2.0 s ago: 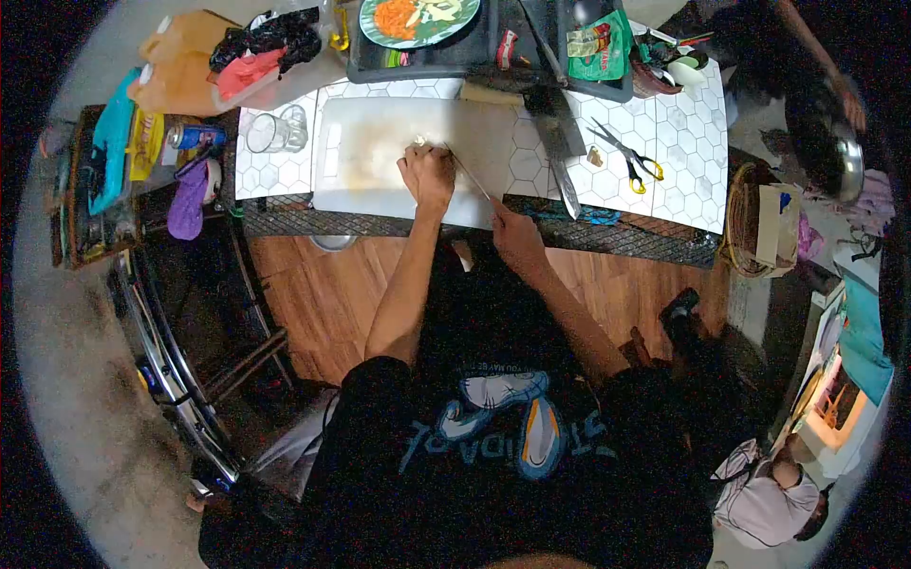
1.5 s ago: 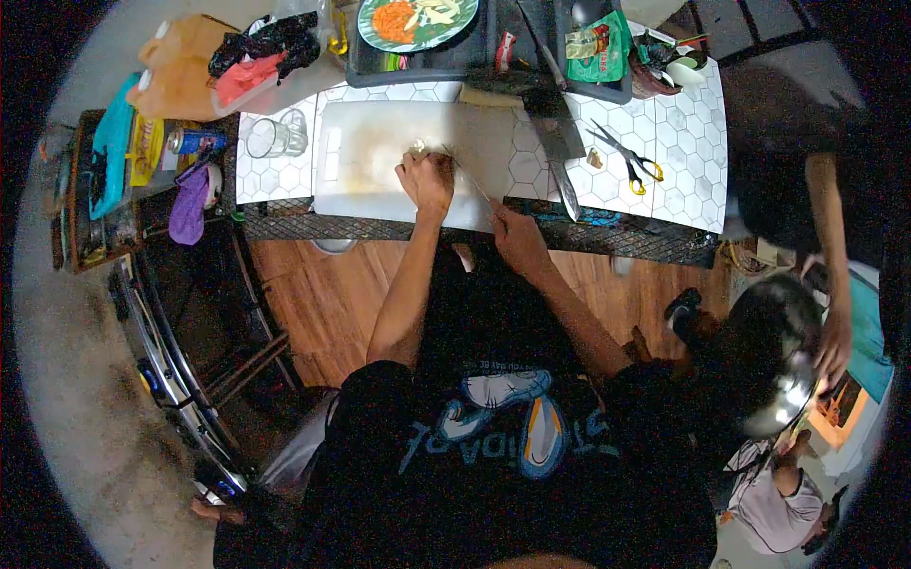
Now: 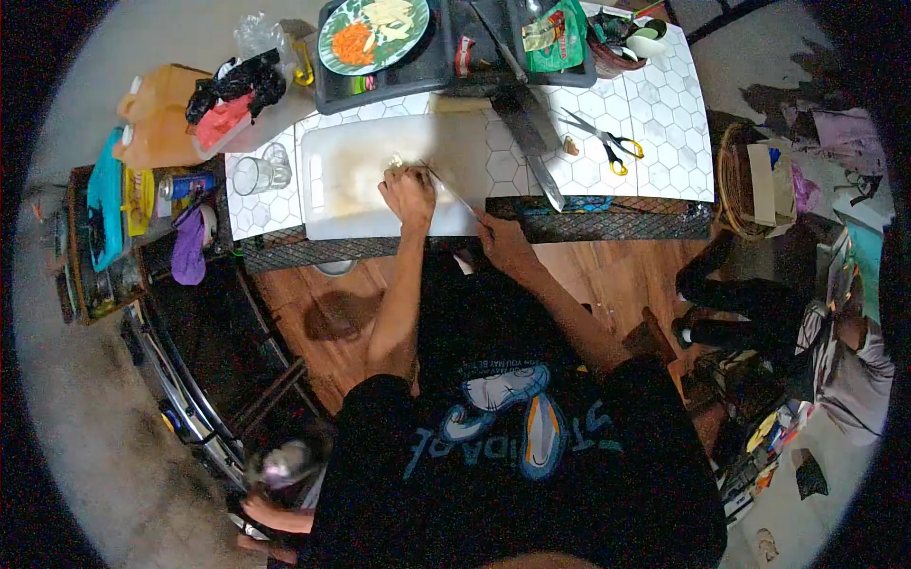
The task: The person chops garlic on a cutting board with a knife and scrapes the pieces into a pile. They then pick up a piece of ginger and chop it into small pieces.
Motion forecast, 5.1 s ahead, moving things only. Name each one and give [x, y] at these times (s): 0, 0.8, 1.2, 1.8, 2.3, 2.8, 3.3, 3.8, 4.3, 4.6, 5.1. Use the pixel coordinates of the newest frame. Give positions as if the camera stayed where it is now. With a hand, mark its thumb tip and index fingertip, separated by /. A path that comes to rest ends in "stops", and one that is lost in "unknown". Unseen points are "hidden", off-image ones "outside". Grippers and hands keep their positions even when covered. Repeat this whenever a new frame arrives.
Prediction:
blue-handled knife: [458, 198] [467, 192] [467, 193] [456, 198] [472, 174] [478, 162] [482, 164] [487, 166] [401, 225] [413, 198] [416, 194]
long pale piece of peeled ginger: [461, 104] [461, 104] [461, 104] [461, 104] [461, 104] [468, 106] [473, 102] [446, 118] [324, 159] [326, 170] [344, 169]
left hand: [422, 173]/[421, 171] [429, 168]/[425, 166] [430, 165]/[424, 167] [409, 175]/[410, 170] [440, 131]/[426, 116] [456, 107]/[430, 100] [464, 115]/[438, 100] [438, 138]/[426, 128] [329, 178]/[318, 171] [332, 185]/[321, 178] [347, 183]/[331, 179]
right hand: [477, 227]/[473, 210] [486, 220]/[483, 202] [483, 225]/[480, 207] [475, 219]/[473, 202] [484, 210]/[489, 194] [484, 197]/[495, 180] [484, 197]/[498, 186] [482, 198]/[498, 186] [413, 255]/[409, 231] [420, 237]/[419, 213] [428, 235]/[430, 211]

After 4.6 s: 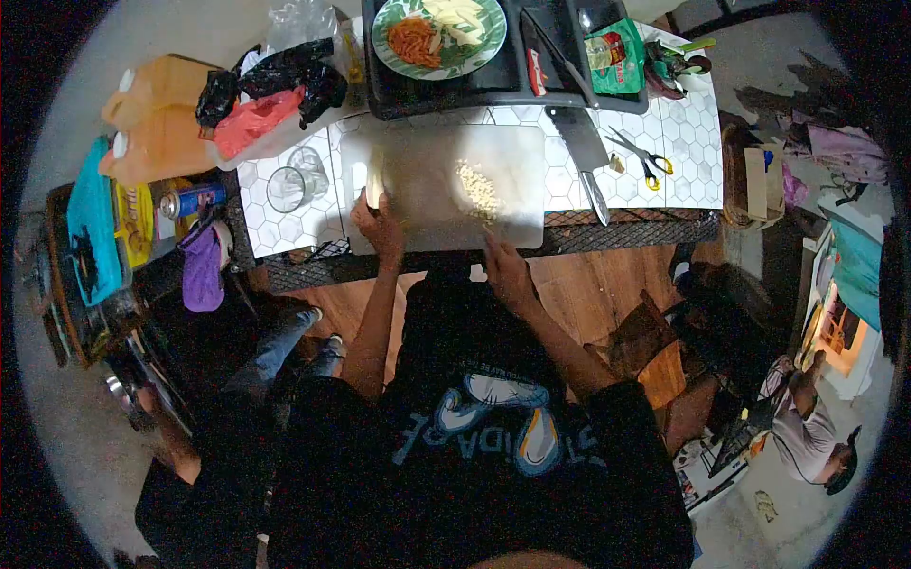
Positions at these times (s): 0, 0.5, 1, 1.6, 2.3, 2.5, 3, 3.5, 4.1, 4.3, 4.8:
blue-handled knife: [478, 213] [483, 210] [500, 252] [492, 210] [500, 199] [488, 199] [503, 200] [502, 206] [491, 216] [485, 211] [484, 198]
long pale piece of peeled ginger: [374, 179] [398, 179] [399, 178] [403, 176] [437, 177] [444, 178] [443, 182] [434, 188] [441, 182] [441, 183] [427, 187]
pile of chopped garlic: [478, 191] [480, 187] [481, 191] [486, 186] [507, 180] stops
left hand: [383, 196]/[367, 187] [404, 196]/[381, 190] [401, 196]/[384, 186] [406, 191]/[387, 181] [441, 187]/[429, 168] [444, 189]/[435, 172] [454, 188]/[441, 173] [435, 177]/[419, 175] [453, 197]/[448, 176] [447, 193]/[443, 176] [425, 168]/[431, 168]
right hand: [487, 253]/[485, 229] [497, 251]/[498, 228] [522, 286]/[514, 262] [509, 253]/[509, 231] [509, 242]/[514, 222] [506, 243]/[511, 220] [511, 245]/[517, 226] [512, 250]/[518, 230] [496, 257]/[499, 237] [490, 249]/[494, 228] [493, 237]/[496, 216]

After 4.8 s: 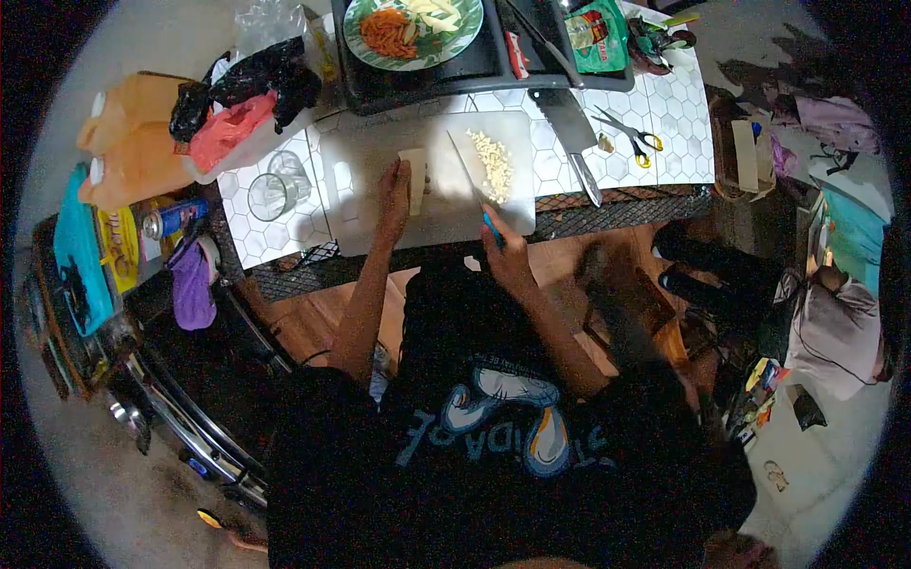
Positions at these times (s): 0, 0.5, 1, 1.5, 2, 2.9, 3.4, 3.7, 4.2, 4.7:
blue-handled knife: [473, 188] [456, 185] [450, 202] [441, 195] [436, 193] [453, 184] [443, 194] [445, 191] [441, 184] [449, 197]
left hand: [409, 162]/[415, 162] [425, 179]/[415, 158] [417, 159]/[411, 158] [412, 158]/[401, 155] [417, 167]/[413, 177] [418, 163]/[408, 157] [417, 161]/[408, 160] stops
right hand: [484, 227]/[486, 205] [470, 224]/[473, 205] [460, 236]/[462, 216] [452, 235]/[454, 210] [450, 241]/[451, 213] [465, 225]/[466, 207] [461, 235]/[462, 214] [459, 227]/[458, 207] [457, 222]/[458, 204] [460, 232]/[461, 215]

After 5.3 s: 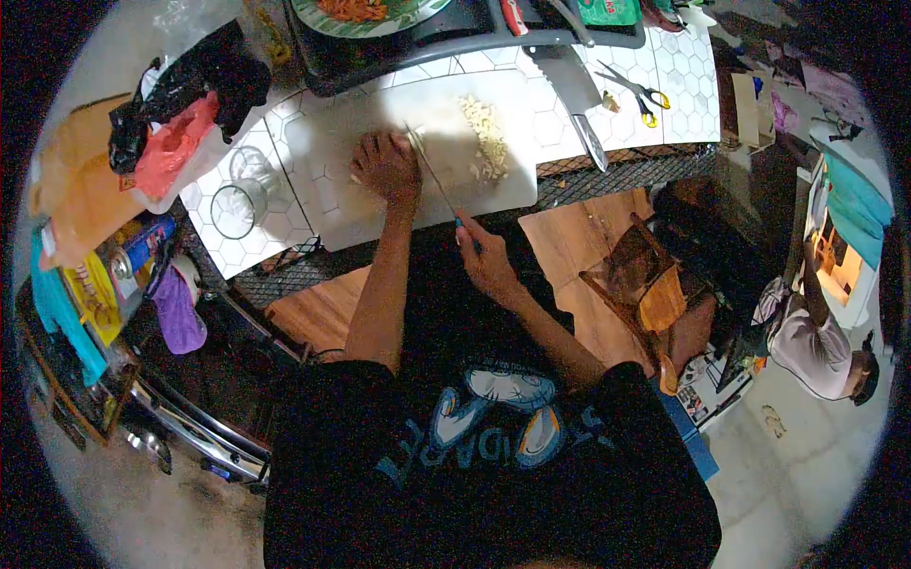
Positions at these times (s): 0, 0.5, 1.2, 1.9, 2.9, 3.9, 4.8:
blue-handled knife: [438, 188] [451, 183] [454, 186] [482, 183] [456, 179] [429, 179] [420, 174]
left hand: [395, 135]/[384, 134] [397, 134]/[386, 134] [394, 134]/[382, 135] [396, 137]/[385, 136] [356, 157]/[352, 155] [394, 136]/[383, 136] [393, 138]/[388, 138]
right hand: [460, 232]/[458, 218] [471, 226]/[469, 204] [476, 230]/[474, 206] [502, 232]/[499, 209] [472, 223]/[478, 221] [448, 221]/[446, 188] [441, 224]/[439, 192]

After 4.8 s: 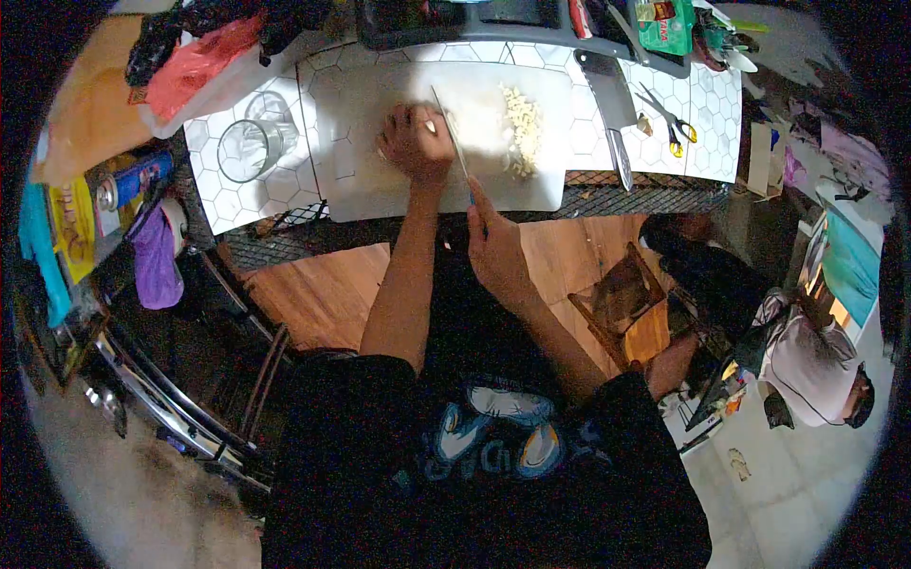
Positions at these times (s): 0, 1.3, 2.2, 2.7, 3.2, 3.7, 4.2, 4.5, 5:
blue-handled knife: [458, 151] [473, 155] [466, 161] [461, 163] [460, 155] [467, 166] [470, 169] [474, 161] [508, 167]
right hand: [471, 208]/[474, 174] [486, 206]/[486, 187] [484, 217]/[482, 188] [475, 221]/[478, 190] [476, 212]/[476, 184] [477, 204]/[477, 182] [483, 215]/[483, 191] [490, 213]/[491, 185] [508, 218]/[515, 193]

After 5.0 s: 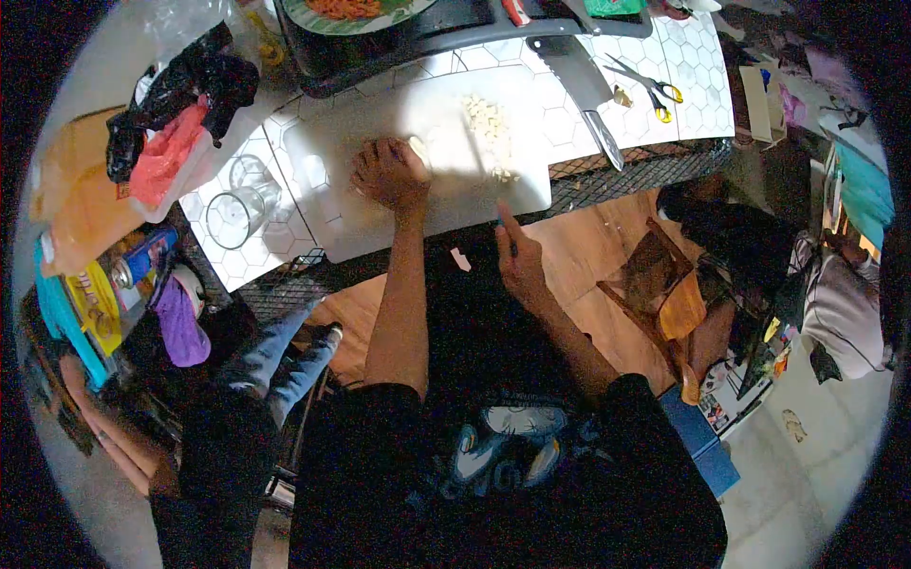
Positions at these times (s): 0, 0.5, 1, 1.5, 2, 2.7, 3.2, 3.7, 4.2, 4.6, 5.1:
blue-handled knife: [484, 176] [441, 186] [446, 185] [463, 170] [441, 187] [432, 186] [434, 182] [441, 185] [433, 170] [440, 178] [454, 185]
right hand: [495, 228]/[497, 201] [468, 241]/[462, 211] [462, 230]/[460, 200] [487, 226]/[484, 198] [467, 235]/[460, 207] [460, 242]/[456, 212] [459, 230]/[456, 202] [456, 217]/[453, 190] [452, 212]/[448, 190] [459, 210]/[455, 187] [478, 232]/[472, 207]

